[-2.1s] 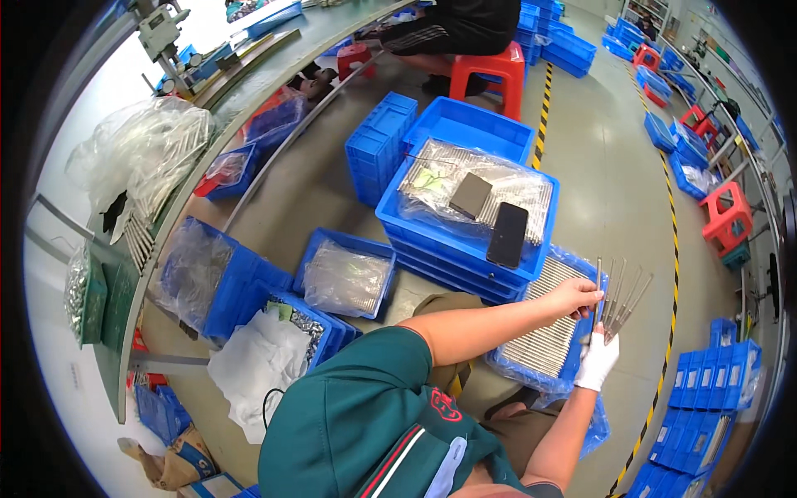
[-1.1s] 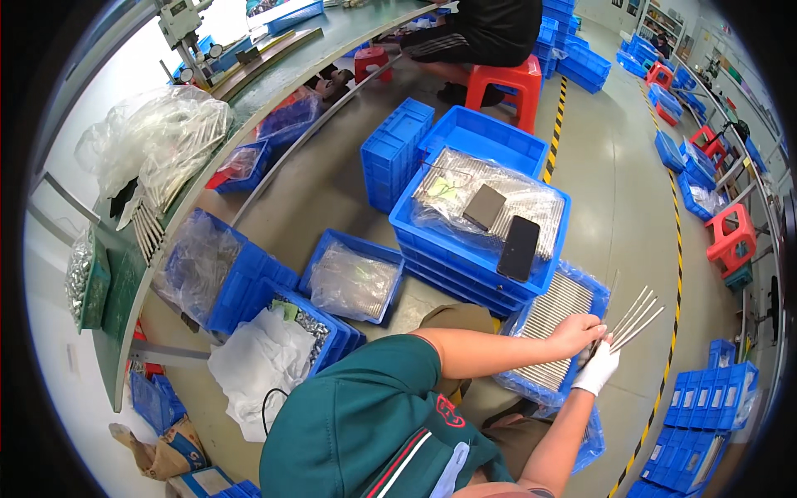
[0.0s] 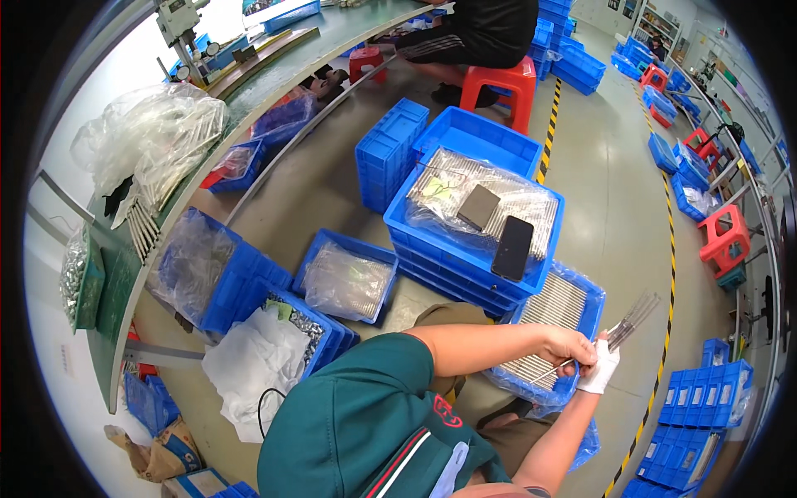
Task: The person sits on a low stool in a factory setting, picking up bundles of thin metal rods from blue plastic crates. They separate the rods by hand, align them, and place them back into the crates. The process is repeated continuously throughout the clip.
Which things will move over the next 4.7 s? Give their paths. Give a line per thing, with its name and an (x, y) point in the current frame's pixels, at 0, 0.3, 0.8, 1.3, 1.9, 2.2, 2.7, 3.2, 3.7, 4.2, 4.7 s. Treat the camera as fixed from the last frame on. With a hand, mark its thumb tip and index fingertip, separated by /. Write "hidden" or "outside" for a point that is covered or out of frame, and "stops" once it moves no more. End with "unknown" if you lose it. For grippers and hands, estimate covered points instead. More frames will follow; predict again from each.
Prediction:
bundle of thin metal rods: (613, 336) (614, 322) (593, 322) (601, 327) (607, 331) (608, 327) (636, 357) (608, 336) (601, 331) (596, 321) (600, 332)
left hand: (597, 359)/(587, 371) (590, 341)/(580, 341) (590, 270)/(590, 285) (601, 310)/(599, 322) (600, 332)/(595, 343) (596, 332)/(586, 337) (585, 388)/(569, 391) (593, 360)/(583, 371) (600, 301)/(592, 311) (601, 306)/(596, 317) (601, 325)/(595, 333)
right hand: (603, 332)/(601, 340) (605, 332)/(603, 335) (583, 341)/(584, 341) (595, 338)/(595, 339) (599, 340)/(600, 337) (600, 337)/(598, 336) (639, 349)/(630, 354) (602, 336)/(598, 343) (605, 342)/(598, 346) (591, 339)/(590, 339) (598, 341)/(596, 341)

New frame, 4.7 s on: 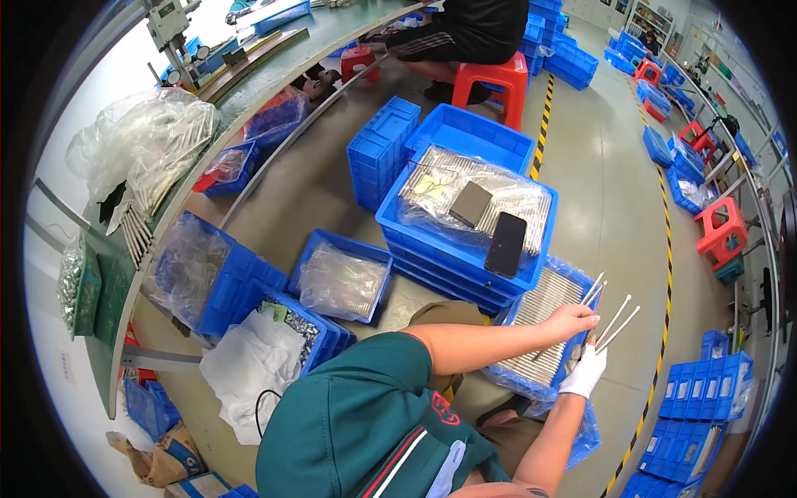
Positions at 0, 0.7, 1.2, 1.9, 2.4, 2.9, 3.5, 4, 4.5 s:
bundle of thin metal rods: (596, 326) (598, 327) (586, 321) (589, 320) (591, 322) (597, 350) (580, 336) (577, 308) (575, 308)
left hand: (597, 320)/(591, 327) (597, 323)/(583, 330) (586, 300)/(589, 312) (592, 318)/(586, 328) (586, 322)/(582, 333) (589, 357)/(577, 366) (585, 339)/(576, 353) (585, 285)/(582, 297) (585, 279)/(587, 291)
right hand: (594, 336)/(593, 336) (594, 339)/(593, 340) (587, 338)/(585, 330) (581, 337)/(583, 337) (589, 332)/(588, 336) (614, 331)/(605, 335) (589, 325)/(582, 332) (589, 339)/(583, 340) (581, 340)/(578, 340)

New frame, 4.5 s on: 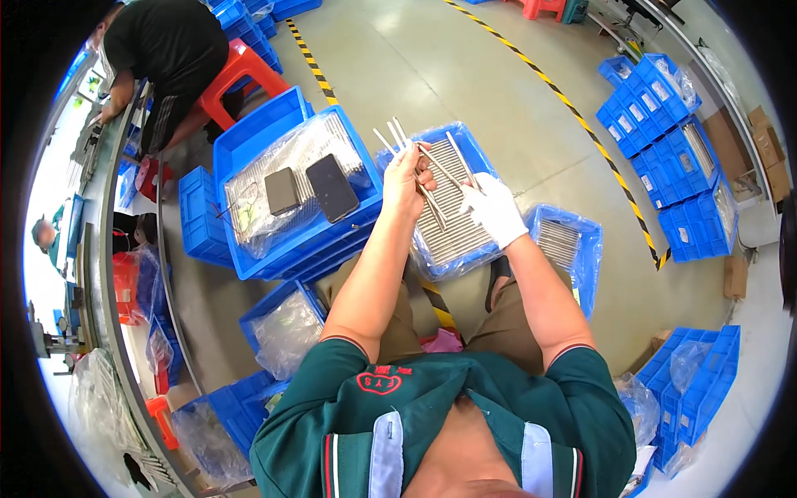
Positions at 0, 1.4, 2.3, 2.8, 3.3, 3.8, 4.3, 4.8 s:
bundle of thin metal rods: (428, 172) (462, 197) (466, 200) (442, 186) (406, 171) (434, 180) (448, 180) (468, 208)
left hand: (409, 144)/(424, 148) (471, 190)/(472, 204) (462, 179)/(467, 198) (444, 162)/(447, 177) (386, 137)/(403, 146) (431, 151)/(446, 161) (460, 170)/(470, 180) (481, 192)/(482, 209)
right hand: (465, 188)/(463, 190) (472, 161)/(471, 172) (475, 153)/(476, 166) (477, 166)/(470, 164) (461, 199)/(449, 188) (460, 186)/(456, 187) (471, 171)/(469, 186) (481, 152)/(479, 170)

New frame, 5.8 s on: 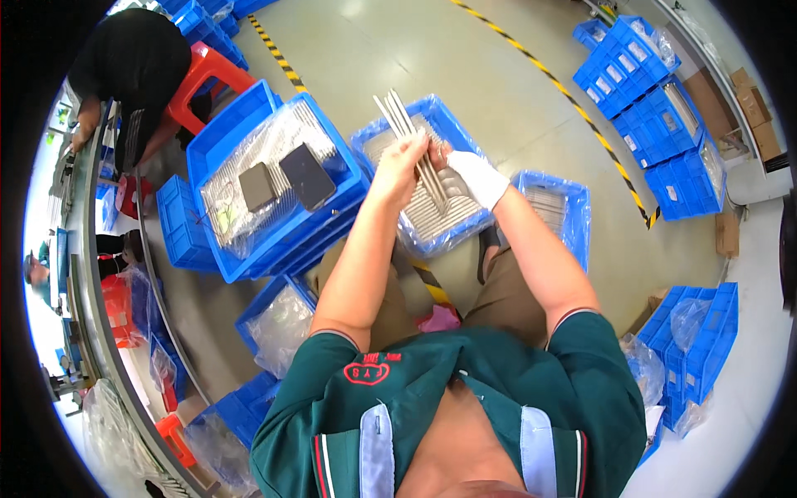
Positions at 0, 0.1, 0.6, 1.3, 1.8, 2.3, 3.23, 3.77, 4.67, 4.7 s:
bundle of thin metal rods: (416, 149) (421, 152) (472, 124) (434, 194) (429, 188) (423, 187) (425, 177) (425, 181) hidden hidden
left hand: (424, 134)/(435, 146) (430, 136)/(440, 150) (407, 129)/(416, 141) (502, 260)/(490, 259) (501, 256)/(488, 258) (498, 252)/(485, 252) (498, 253)/(485, 251) (504, 250)/(493, 249) (480, 237)/(474, 245) (480, 236)/(475, 243)
right hand: (446, 149)/(436, 157) (439, 172)/(427, 171) (470, 148)/(480, 153) (443, 196)/(447, 182) (431, 183)/(433, 175) (428, 180)/(428, 181) (444, 161)/(448, 156) (442, 156)/(444, 168) (564, 269)/(563, 267) (559, 271)/(558, 269)

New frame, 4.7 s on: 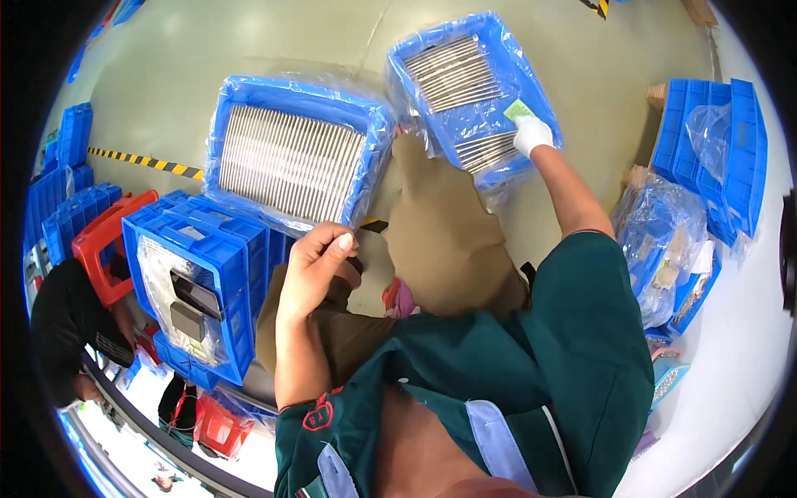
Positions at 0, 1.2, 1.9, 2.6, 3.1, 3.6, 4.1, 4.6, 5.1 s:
bundle of thin metal rods: (488, 149) (481, 150) (478, 150) (479, 151) (480, 146) (496, 144) (498, 144) (486, 117) (186, 172)
left hand: (349, 239)/(354, 243) (345, 223)/(350, 233) (346, 224)/(351, 235) (346, 224)/(351, 236) (344, 226)/(346, 238) (341, 235)/(343, 239) (324, 236)/(326, 234) (241, 226)/(263, 225) (151, 247)/(167, 231)
right hand: (520, 129)/(518, 125) (499, 137)/(499, 140) (501, 138)/(499, 140) (501, 137)/(500, 139) (499, 135)/(500, 138) (516, 134)/(519, 137) (509, 128)/(511, 127) (495, 129)/(494, 134) (238, 172)/(255, 178)

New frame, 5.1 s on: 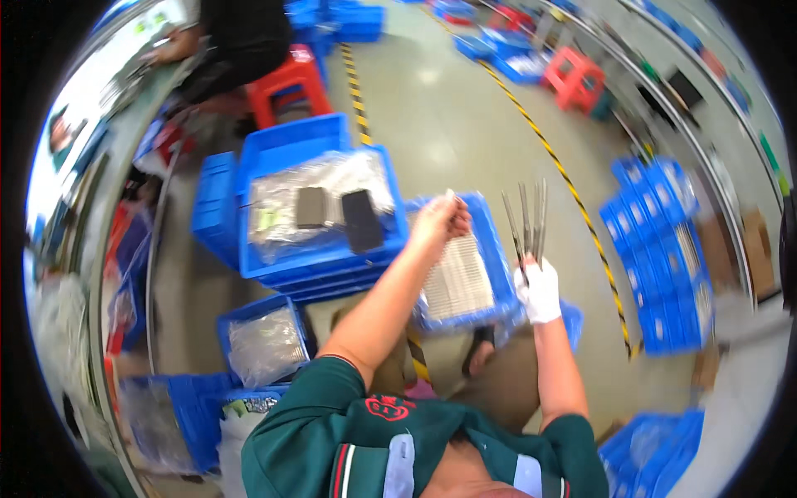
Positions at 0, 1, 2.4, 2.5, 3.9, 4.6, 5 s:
bundle of thin metal rods: (528, 230) (480, 230) (494, 228) (496, 227) (529, 231) (499, 227) (481, 238)
left hand: (450, 194)/(461, 207) (435, 193)/(449, 205) (477, 231)/(480, 249) (484, 240)/(487, 255) (497, 266)/(495, 281) (493, 268)/(490, 285) (439, 199)/(452, 211)
right hand: (526, 256)/(520, 264) (487, 258)/(485, 263) (493, 252)/(494, 255) (493, 252)/(494, 253) (513, 232)/(510, 245) (490, 246)/(490, 250) (484, 261)/(483, 263)

